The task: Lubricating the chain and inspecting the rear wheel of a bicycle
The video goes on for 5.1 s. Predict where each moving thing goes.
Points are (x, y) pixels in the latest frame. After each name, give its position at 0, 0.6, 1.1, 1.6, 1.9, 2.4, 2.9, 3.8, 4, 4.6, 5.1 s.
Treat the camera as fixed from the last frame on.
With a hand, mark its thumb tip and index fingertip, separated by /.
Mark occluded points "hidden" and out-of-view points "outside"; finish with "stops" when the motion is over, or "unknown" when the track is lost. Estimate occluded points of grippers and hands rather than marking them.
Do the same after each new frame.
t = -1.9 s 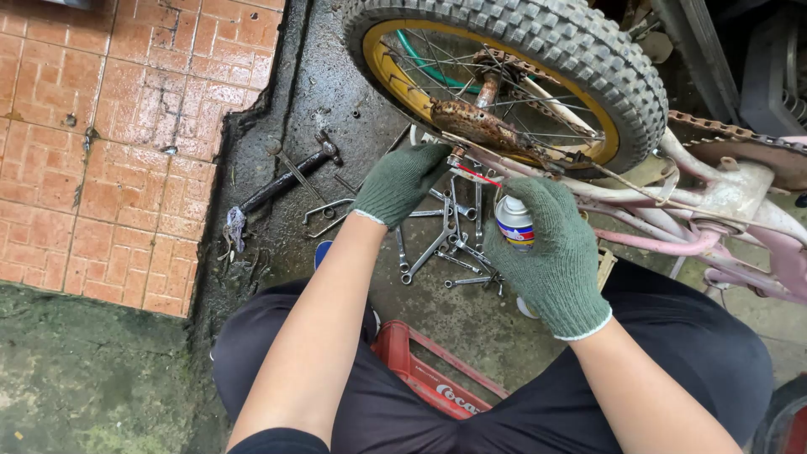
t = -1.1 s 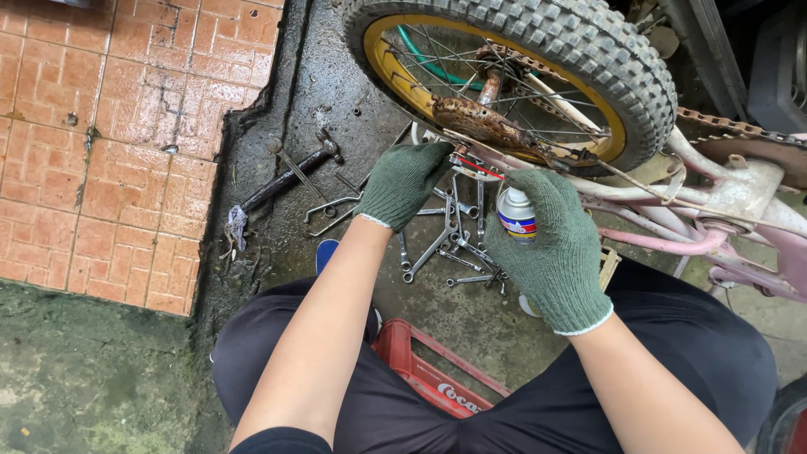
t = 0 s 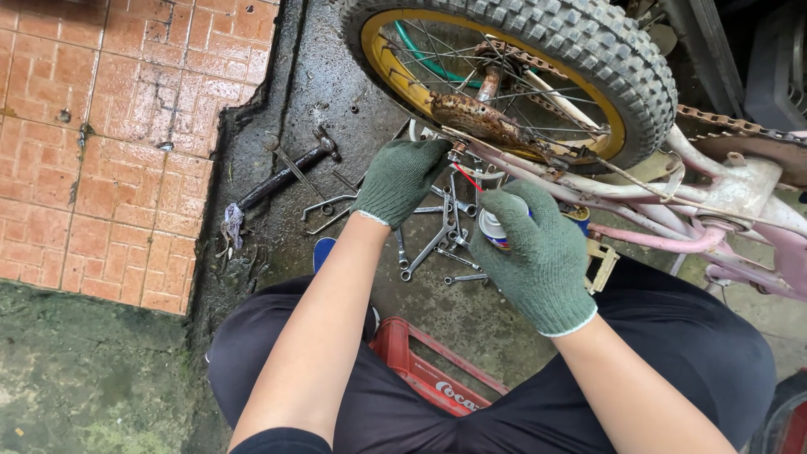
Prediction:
spray can with red straw: (497, 227) (494, 223) (493, 224) (495, 225) (497, 225) (499, 233) (521, 261) (539, 267) (545, 261) (546, 254) (545, 252)
left hand: (449, 159)/(444, 151) (450, 160)/(446, 152) (450, 160)/(445, 151) (448, 160)/(445, 148) (448, 161)/(445, 149) (419, 159)/(422, 147) (452, 174)/(448, 159) (467, 163)/(447, 166) (467, 165)/(448, 167) (475, 188)/(461, 161) (471, 202)/(452, 159)
right hand: (479, 220)/(479, 196) (469, 221)/(466, 199) (469, 222)/(467, 204) (472, 222)/(471, 204) (475, 222)/(473, 205) (483, 232)/(480, 205) (500, 255)/(503, 225) (515, 254)/(527, 230) (516, 250)/(535, 219) (508, 252)/(542, 212) (505, 251)/(540, 212)

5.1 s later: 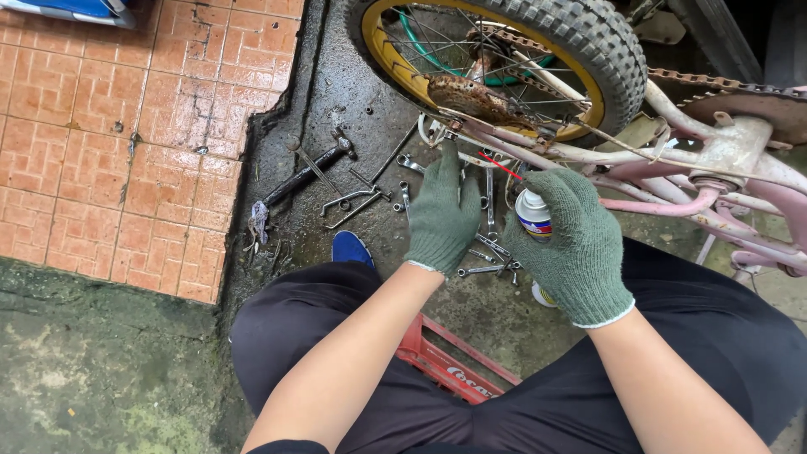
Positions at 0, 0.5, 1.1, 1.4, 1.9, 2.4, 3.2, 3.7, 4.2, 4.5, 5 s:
spray can with red straw: (535, 216) (547, 209) (547, 211) (548, 211) (553, 211) (555, 206) outside (680, 337) (668, 318) (664, 297) (639, 278)
metal axle nut: (449, 134) (450, 134) (449, 135) (449, 136) (449, 136) (457, 128) (454, 134) (453, 137) (467, 125) stops
left hand: (471, 181)/(452, 141) (454, 179)/(449, 143) (458, 158)/(451, 149) (457, 166)/(452, 143) (466, 140)/(443, 135) (457, 141)/(447, 149) (467, 143)/(435, 168) (465, 148)/(433, 170) (478, 135)/(452, 143) (481, 133)/(451, 147) (475, 135)/(446, 148)
right hand: (499, 219)/(527, 177) (510, 208)/(545, 165) (512, 209)/(550, 166) (513, 210)/(552, 166) (517, 210)/(561, 164) (528, 211)/(566, 160) outside (679, 341)/(730, 329) (647, 314)/(683, 297) (638, 315)/(671, 297) (644, 288)/(669, 273)

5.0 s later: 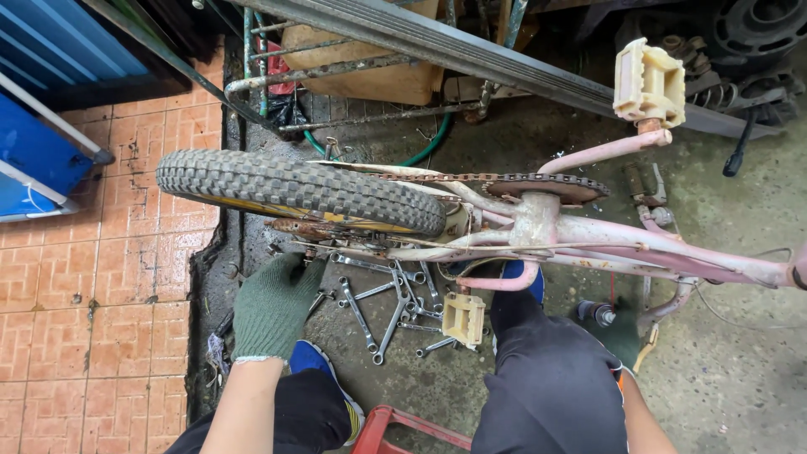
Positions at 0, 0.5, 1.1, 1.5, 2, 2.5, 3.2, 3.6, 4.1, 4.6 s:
metal axle nut: (309, 257) (309, 254) (302, 274) (294, 281) (309, 267) (313, 261) (296, 269) stops
left hand: (322, 259)/(305, 275) (311, 264)/(304, 279) (304, 288)/(298, 280) (270, 305)/(279, 297) (323, 271)/(303, 289) (319, 270)/(303, 287) (161, 277)/(200, 238) (240, 269)/(239, 245) (275, 274)/(283, 262) (258, 256)/(272, 246)
right hand: (603, 323)/(622, 300) (634, 352)/(656, 327) outside/(614, 410) (290, 435)/(292, 396) (359, 375)/(378, 360) (359, 374)/(364, 350) (328, 318)/(329, 300) (292, 288)/(299, 281) (294, 269)/(294, 268) (288, 279)/(300, 272)

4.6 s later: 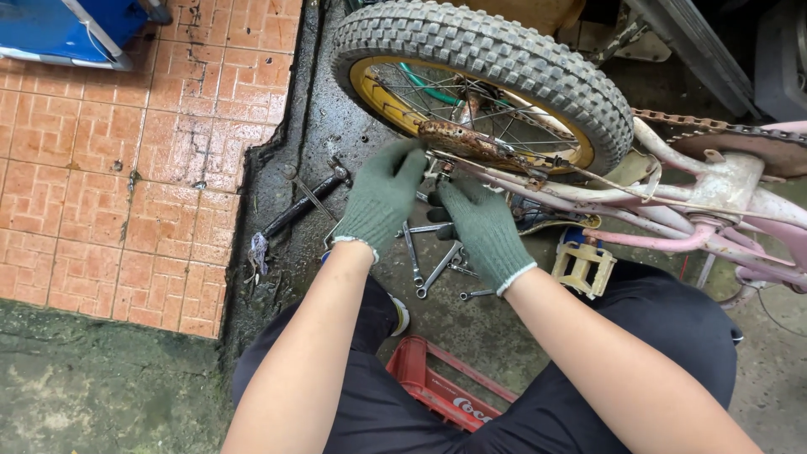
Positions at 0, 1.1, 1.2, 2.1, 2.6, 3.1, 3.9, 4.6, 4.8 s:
pink bicycle with yellow rims: (630, 192) (630, 192) (630, 192) (630, 192) (630, 192) (566, 190) (544, 201) (538, 196) (536, 196)
left hand: (421, 149)/(426, 144) (470, 189)/(442, 182) (461, 189)/(438, 176) (461, 188)/(444, 187) (454, 176)/(435, 185) (457, 175)/(434, 191) (463, 173)/(452, 150) (452, 168)/(440, 188) (459, 181)/(434, 152)
right hand: (437, 182)/(436, 179) (490, 255)/(485, 237) (494, 245)/(487, 225) (506, 211)/(510, 209) (603, 122)/(760, 56) (559, 135)/(596, 75) (545, 122)/(593, 72) stops

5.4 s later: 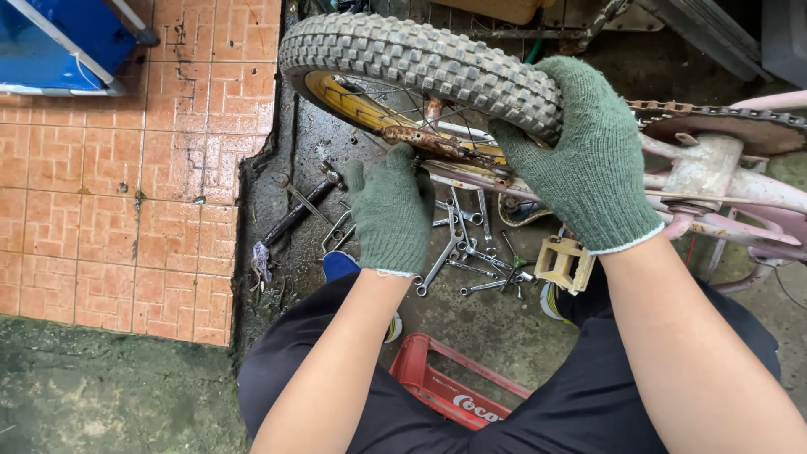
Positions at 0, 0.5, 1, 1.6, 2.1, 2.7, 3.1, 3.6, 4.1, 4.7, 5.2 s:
metal axle nut: (417, 173) (411, 178) (405, 186) hidden hidden (408, 176) stops
left hand: (418, 177)/(410, 152) (419, 177)/(403, 151) (417, 174)/(388, 143) (406, 170)/(397, 153) (406, 169)/(388, 147) (421, 168)/(384, 142) (414, 171)/(383, 144) (424, 172)/(379, 140) (426, 174)/(379, 139) (421, 172)/(380, 133) (424, 181)/(391, 136)

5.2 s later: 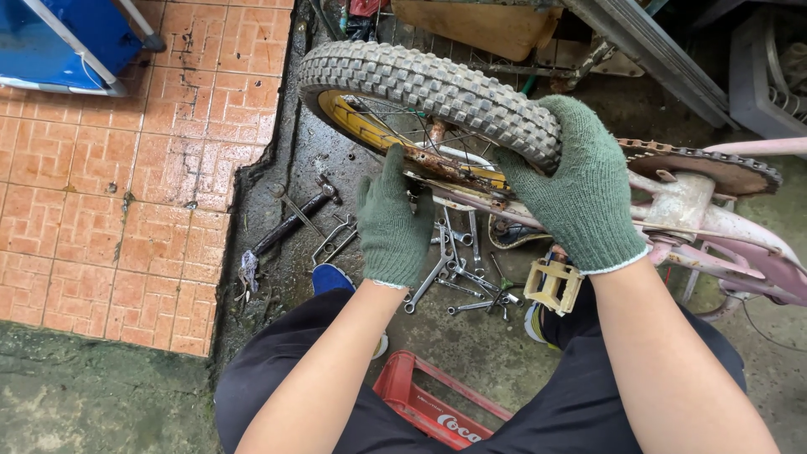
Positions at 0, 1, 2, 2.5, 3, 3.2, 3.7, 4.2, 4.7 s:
left hand: (424, 196)/(397, 152) (422, 197)/(393, 150) (418, 195)/(380, 157) (423, 197)/(383, 153) (428, 202)/(381, 153) (431, 194)/(380, 154) (434, 191)/(379, 150) (423, 196)/(387, 154) (383, 160)/(386, 158)
right hand: (500, 152)/(537, 107) (500, 153)/(538, 108) (501, 153)/(538, 109) (504, 154)/(538, 110) (506, 150)/(539, 106) (503, 152)/(536, 108) (508, 155)/(542, 108) (510, 154)/(544, 107) (517, 157)/(543, 108)

